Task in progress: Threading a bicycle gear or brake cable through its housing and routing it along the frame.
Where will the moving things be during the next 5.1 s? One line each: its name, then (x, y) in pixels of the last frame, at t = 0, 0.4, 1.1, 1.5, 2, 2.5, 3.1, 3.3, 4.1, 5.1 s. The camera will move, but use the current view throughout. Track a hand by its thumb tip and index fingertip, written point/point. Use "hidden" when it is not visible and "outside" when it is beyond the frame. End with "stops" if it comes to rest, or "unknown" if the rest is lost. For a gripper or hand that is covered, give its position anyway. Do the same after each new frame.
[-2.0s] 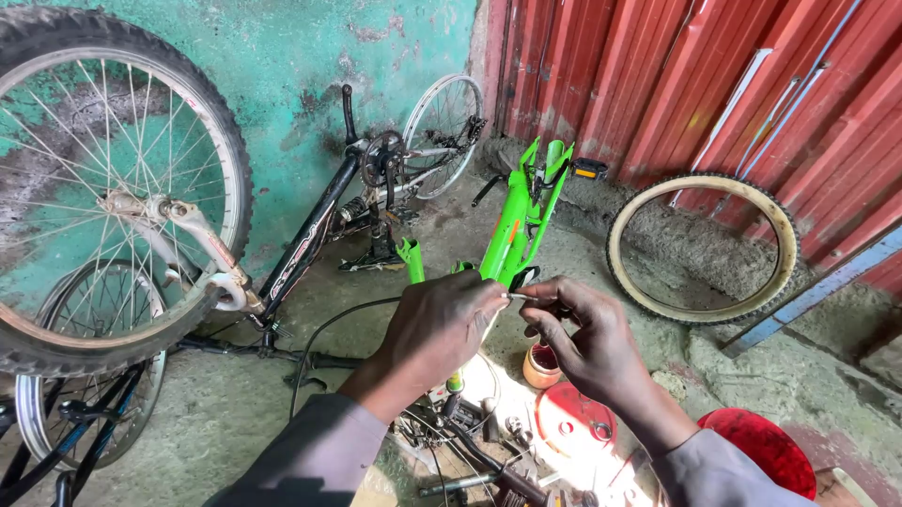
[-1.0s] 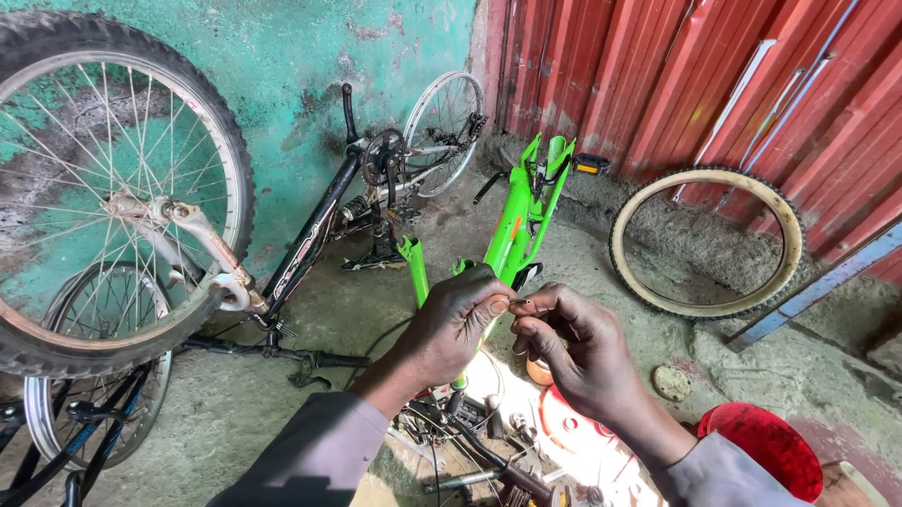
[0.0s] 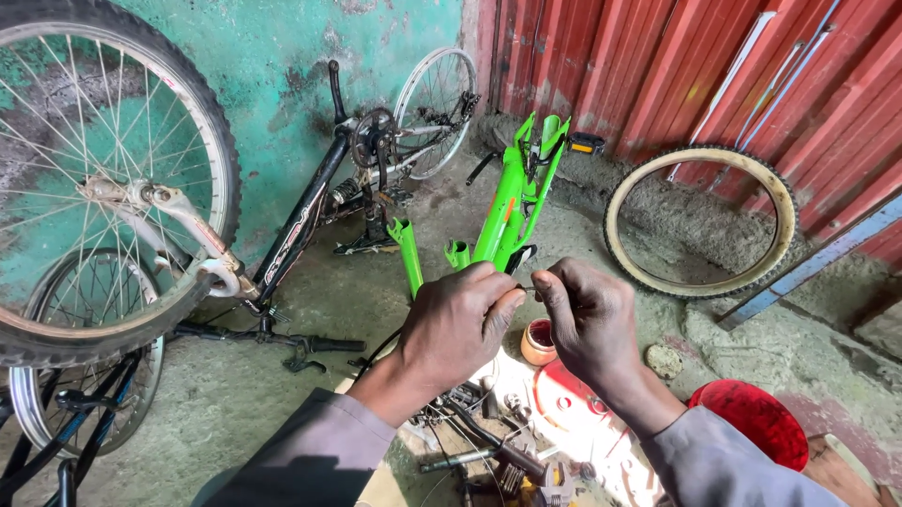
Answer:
black cable housing: (523, 287) (534, 260) (505, 252) (466, 233) (433, 200) (506, 303) (516, 218) (517, 213) (469, 233) (480, 200)
left hand: (519, 295)/(510, 304) (491, 302)/(484, 322) (473, 262)/(487, 279) (374, 270)/(375, 278) (357, 235)/(375, 244) (508, 324)/(503, 320) (442, 239)/(460, 223) (445, 237)/(464, 217) (396, 239)/(415, 225) (396, 218)/(414, 207)
right hand: (540, 269)/(541, 302) (659, 192)/(648, 230) (507, 298)/(500, 274) (693, 206)/(690, 207) (593, 297)/(590, 309) (526, 300)/(535, 286) (543, 288)/(542, 299) (548, 271)/(532, 276) (551, 266)/(548, 282) (529, 276)/(495, 279)

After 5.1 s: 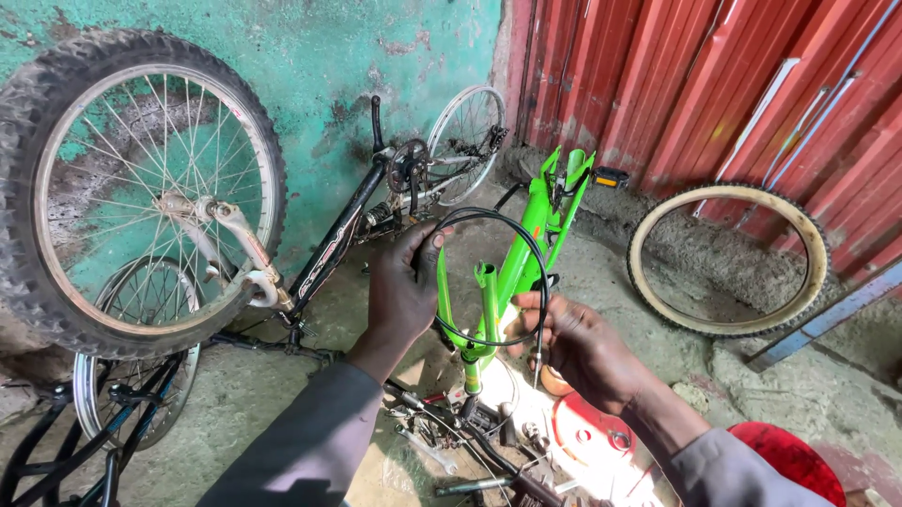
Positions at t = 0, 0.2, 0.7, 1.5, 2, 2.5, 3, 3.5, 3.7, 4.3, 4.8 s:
black cable housing: (514, 225) (502, 234) (542, 286) (509, 237) (513, 246) (492, 248) (534, 281) (554, 357) (554, 326) (537, 287) (542, 274)
left hand: (437, 236)/(453, 228) (422, 230)/(436, 225) (510, 309)/(514, 292) (434, 230)/(451, 214) (429, 226)/(444, 212) (420, 228)/(433, 220) (516, 295)/(527, 279) (523, 328)/(534, 339) (497, 288)/(510, 290) (514, 287)/(531, 289) (509, 288)/(531, 271)
right hand: (556, 299)/(522, 300) (534, 330)/(530, 325) (571, 295)/(571, 300) (587, 286)/(561, 336) (632, 258)/(606, 245) (582, 279)/(557, 266) (541, 308)/(553, 339) (554, 298)/(547, 300) (667, 244)/(650, 243) (517, 317)/(527, 313) (532, 303)/(530, 295)

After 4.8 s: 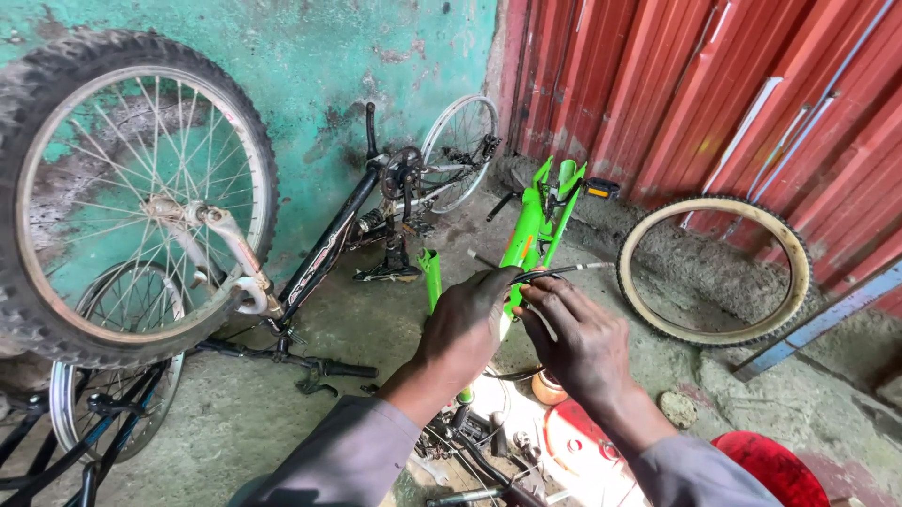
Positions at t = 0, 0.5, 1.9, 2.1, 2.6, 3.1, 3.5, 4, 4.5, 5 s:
black cable housing: (533, 275) (486, 278) (532, 197) (523, 209) (639, 143) (577, 171) (503, 231) (498, 233) (498, 244) (495, 248)
left hand: (500, 290)/(521, 272) (452, 305)/(499, 288) (451, 211)/(470, 215) (446, 215)/(466, 217) (471, 261)/(477, 271) (453, 292)/(456, 288) (450, 293)/(455, 292) (445, 302)/(449, 304) (446, 270)/(458, 246) (441, 264)/(454, 254)
right hand: (523, 304)/(521, 296) (545, 329)/(551, 306) (540, 281)/(561, 244) (531, 308)/(523, 274) (652, 249)/(622, 267) (598, 266)/(570, 279) (546, 286)/(525, 299) (543, 278)/(523, 290) (541, 283)/(515, 287) (535, 288)/(514, 305)

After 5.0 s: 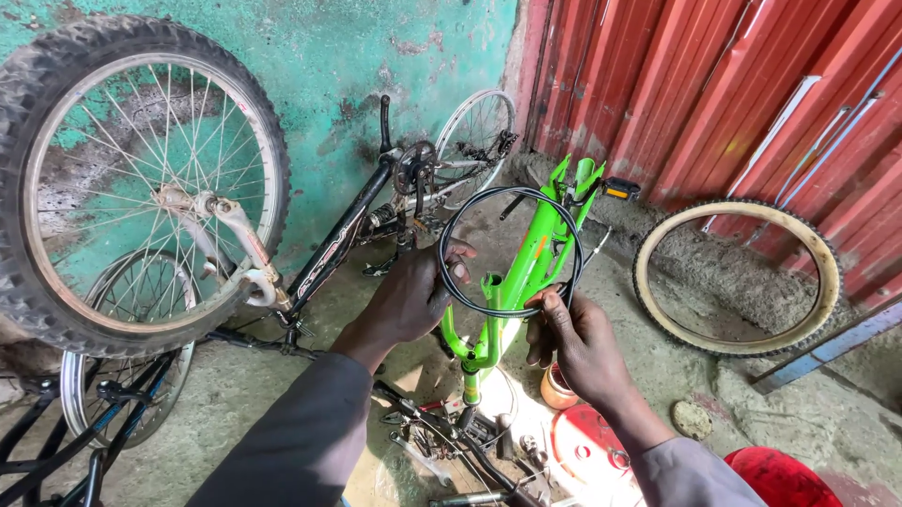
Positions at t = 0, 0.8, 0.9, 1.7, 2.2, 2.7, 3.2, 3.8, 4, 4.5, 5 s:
black cable housing: (512, 253) (518, 254) (519, 253) (515, 260) (514, 255) (524, 254) (533, 255) (675, 209) (691, 281) hidden hidden
left hand: (455, 268)/(470, 258) (463, 287)/(469, 287) (463, 288)/(469, 286) (464, 292)/(472, 292) (459, 270)/(466, 267) (464, 273)/(469, 273) (467, 274)/(474, 270) (493, 297)/(494, 276) (511, 287)/(507, 271) (562, 337)/(560, 333) (571, 357)/(565, 352)
right hand: (551, 297)/(529, 312) (560, 293)/(542, 299) (560, 293)/(544, 297) (557, 302)/(558, 312) (556, 299)/(563, 310) (559, 293)/(562, 315) (572, 289)/(559, 309) (701, 263)/(673, 266) (742, 297)/(715, 315) outside (654, 416)/(650, 392)

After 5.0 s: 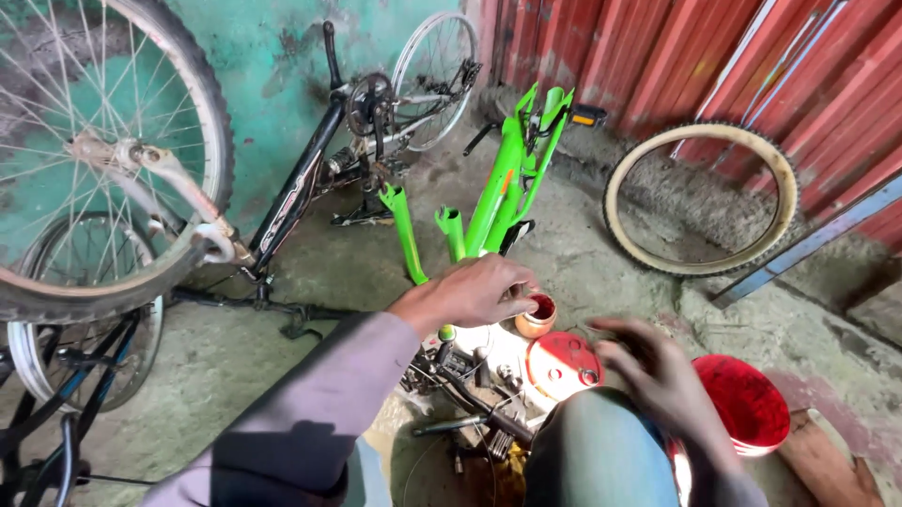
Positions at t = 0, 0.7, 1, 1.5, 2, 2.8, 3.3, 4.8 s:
thin steel inner cable: (411, 472) (411, 472) (411, 472) (411, 472) (411, 472) (475, 387) (543, 355) (581, 285)
left hand: (527, 302)/(522, 297) (375, 219)/(388, 229) (371, 218)/(413, 238) (370, 229)/(397, 257) (371, 311)/(356, 316) (383, 315)/(366, 326) (388, 339)/(361, 349) (437, 368)/(420, 343)
right hand: (611, 350)/(607, 328) (431, 254)/(429, 281) (433, 251)/(434, 260) (433, 297)/(466, 273) (469, 465)/(487, 461) (508, 388)/(510, 399) (604, 298)/(594, 313) (641, 294)/(639, 296)

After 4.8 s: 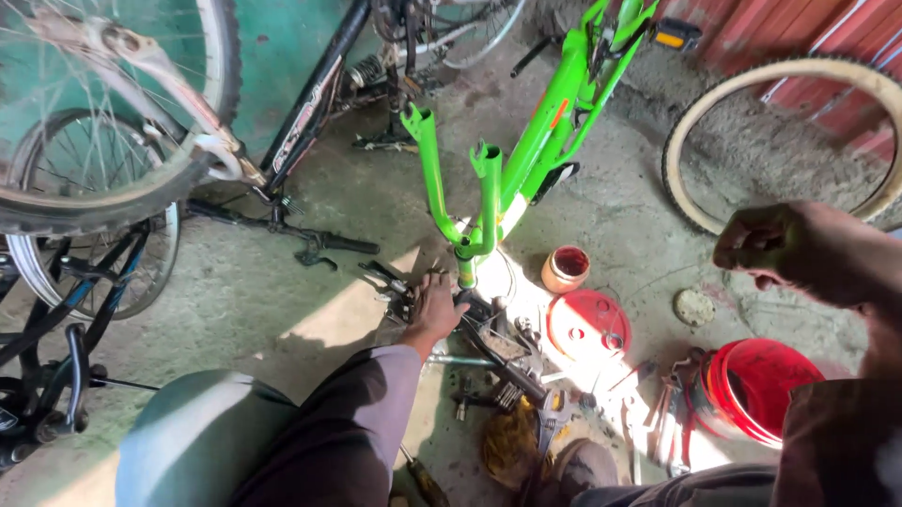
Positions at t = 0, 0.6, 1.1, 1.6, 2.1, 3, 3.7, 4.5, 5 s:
thin steel inner cable: (684, 268) (649, 236) (641, 246) (644, 249) (651, 247) (687, 254) hidden hidden hidden
left hand: (463, 310)/(448, 281) (478, 312)/(464, 307) (478, 303)/(465, 305) (484, 300)/(464, 301) (489, 299)/(462, 306) (471, 296)/(449, 276) (473, 122)/(450, 91) (499, 195)/(471, 152) (499, 194)/(469, 146)
right hand: (729, 270)/(724, 272) (703, 263)/(703, 271) (694, 265)/(697, 272) (696, 264)/(700, 270) (703, 264)/(699, 267) (690, 259)/(675, 252) (675, 249)/(671, 258) (623, 257)/(621, 260) (626, 257)/(624, 263)

